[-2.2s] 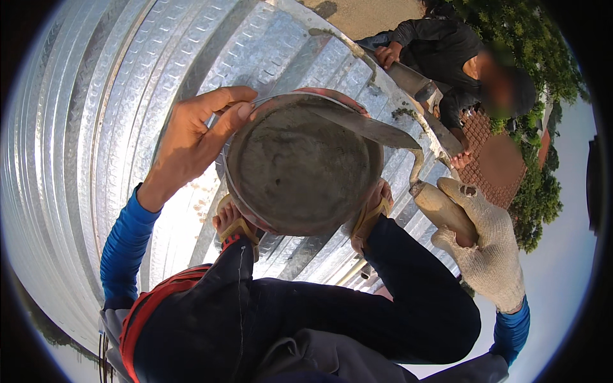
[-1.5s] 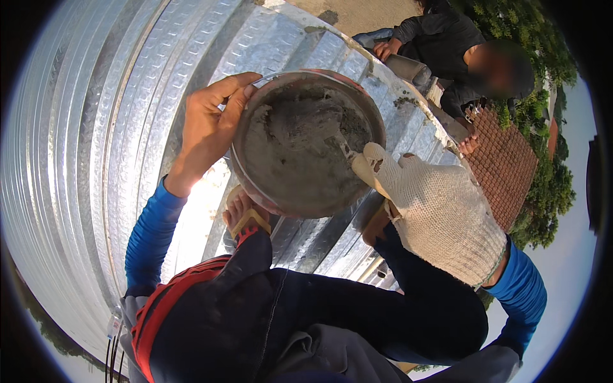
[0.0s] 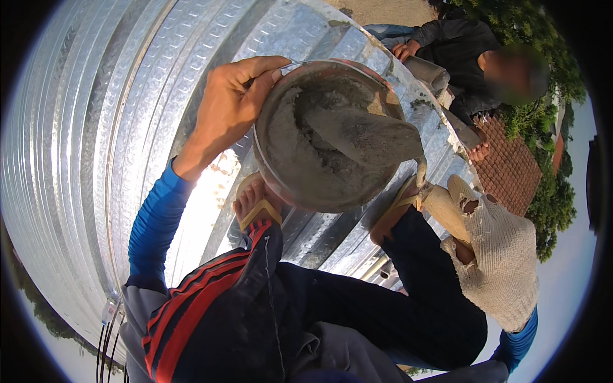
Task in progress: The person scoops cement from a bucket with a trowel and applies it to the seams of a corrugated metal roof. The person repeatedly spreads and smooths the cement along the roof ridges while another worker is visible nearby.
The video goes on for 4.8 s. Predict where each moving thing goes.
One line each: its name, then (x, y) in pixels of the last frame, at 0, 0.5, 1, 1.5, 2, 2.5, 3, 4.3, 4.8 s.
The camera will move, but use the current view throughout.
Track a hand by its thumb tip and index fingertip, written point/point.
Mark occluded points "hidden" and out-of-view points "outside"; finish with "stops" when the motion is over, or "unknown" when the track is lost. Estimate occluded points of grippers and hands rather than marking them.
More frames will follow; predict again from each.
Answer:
metal trowel with wooden handle: (397, 148) (310, 122) (390, 182) (407, 123) (379, 152) (402, 180) (396, 142) (327, 172) (421, 173)
right hand: (453, 240)/(461, 197) (389, 212)/(377, 169) (448, 267)/(450, 234) (434, 189)/(437, 149) (409, 227)/(408, 197) (441, 276)/(445, 242) (417, 213)/(416, 168) (399, 253)/(382, 217) (465, 284)/(473, 241)

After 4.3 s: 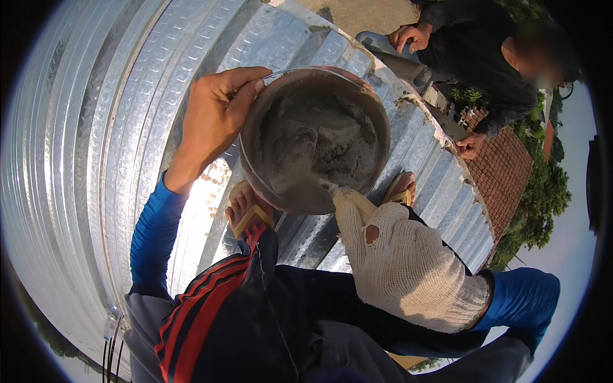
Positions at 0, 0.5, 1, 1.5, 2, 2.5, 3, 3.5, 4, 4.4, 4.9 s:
metal trowel with wooden handle: (312, 174) (404, 169) (403, 121) (404, 196) (405, 138) (366, 155) (367, 183) (408, 138) (410, 120) (376, 140) (360, 144)
left hand: (259, 82)/(269, 72) (255, 82)/(265, 70) (254, 82)/(263, 72) (255, 82)/(263, 73) (255, 82)/(264, 72) (255, 81)/(264, 71) (255, 86)/(265, 74) (255, 84)/(263, 76) (254, 82)/(262, 75) (257, 82)/(261, 72) (249, 85)/(256, 76)
right hand: (389, 247)/(368, 214) (458, 273)/(462, 230) (442, 212)/(451, 182) (414, 289)/(424, 266) (424, 242)/(435, 215) (384, 239)/(388, 210) (411, 251)/(404, 219) (443, 226)/(453, 201) (444, 207)/(452, 180) (393, 177)/(396, 152) (396, 183)/(385, 167)

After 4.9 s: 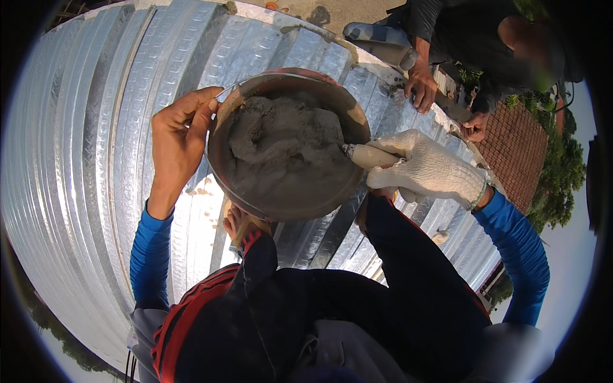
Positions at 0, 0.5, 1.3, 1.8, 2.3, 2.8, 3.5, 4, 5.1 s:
metal trowel with wooden handle: (337, 144) (359, 150) (364, 137) (347, 85) outside outside (219, 6) (221, 8) (212, 3)
left hand: (214, 103)/(222, 93) (211, 107)/(220, 95) (195, 119)/(203, 105) (194, 142)/(188, 119) (183, 155)/(179, 144) (177, 163)/(175, 154) (181, 161)/(182, 154) (191, 159)/(193, 151) (182, 171)/(189, 166)
right hand: (379, 183)/(371, 164) (404, 210)/(399, 167) (432, 183)/(412, 150) (428, 121)/(402, 100) outside/(302, 7) (260, 7)/(260, 1) (249, 46)/(237, 24) (247, 54)/(241, 31) (230, 37)/(226, 18)

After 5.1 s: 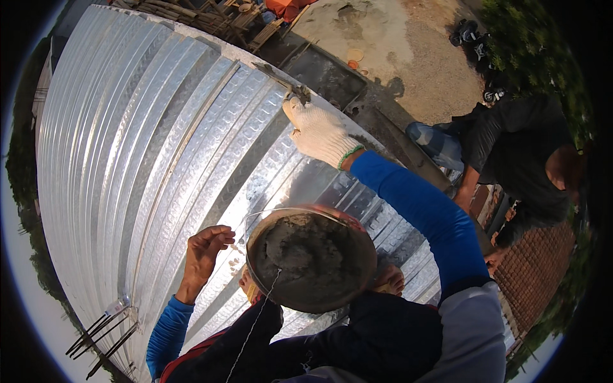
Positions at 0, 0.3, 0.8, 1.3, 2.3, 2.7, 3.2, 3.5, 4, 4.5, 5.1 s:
metal trowel with wooden handle: (289, 88) (292, 92) (294, 84) (291, 86) (317, 103) (318, 103) (354, 136) (350, 128) (352, 117) (337, 116) (310, 108)
left hand: (224, 235)/(230, 230) (227, 234)/(234, 229) (228, 239)/(235, 234) (224, 244)/(231, 239) (209, 265)/(214, 260) (212, 265)/(217, 259) stops
right hand: (297, 130)/(298, 107) (300, 137)/(298, 115) (307, 124)/(312, 99) (301, 125)/(306, 102) (330, 145)/(338, 122) (329, 154)/(337, 123) (377, 179)/(383, 154) (373, 165)/(381, 150) (370, 160)/(375, 138) (343, 153)/(350, 133) (320, 161)/(323, 137)

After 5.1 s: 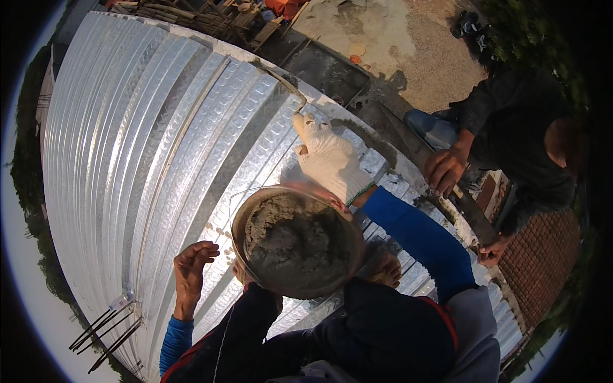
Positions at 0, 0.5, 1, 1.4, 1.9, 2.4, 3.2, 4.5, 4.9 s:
metal trowel with wooden handle: (294, 94) (303, 83) (287, 86) (287, 75) (280, 71) (277, 76) (290, 72) (285, 82) (286, 87)
right hand: (306, 145)/(308, 121) (315, 128)/(321, 102) (298, 134)/(301, 109) (298, 117)/(305, 95) (288, 110)/(296, 88) (282, 107)/(289, 87) (303, 114)/(312, 92) (295, 123)/(302, 101) (297, 131)/(304, 110)

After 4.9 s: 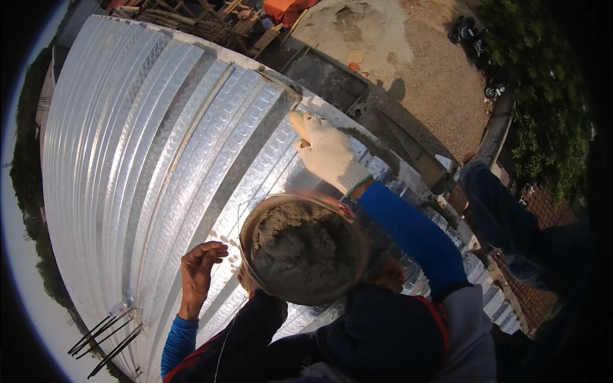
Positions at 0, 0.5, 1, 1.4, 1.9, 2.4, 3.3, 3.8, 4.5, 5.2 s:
metal trowel with wooden handle: (291, 96) (284, 78) (281, 84) (313, 102) (333, 111) (319, 120) (336, 126) (326, 133) (336, 129) (340, 124)
right hand: (302, 140)/(309, 118) (295, 112)/(303, 94) (298, 120)/(306, 99) (323, 141)/(334, 117) (336, 151)/(343, 131) (319, 161)/(330, 140) (346, 165)/(356, 148) (345, 175)/(355, 153) (369, 148)/(361, 151) (371, 132)/(361, 143)

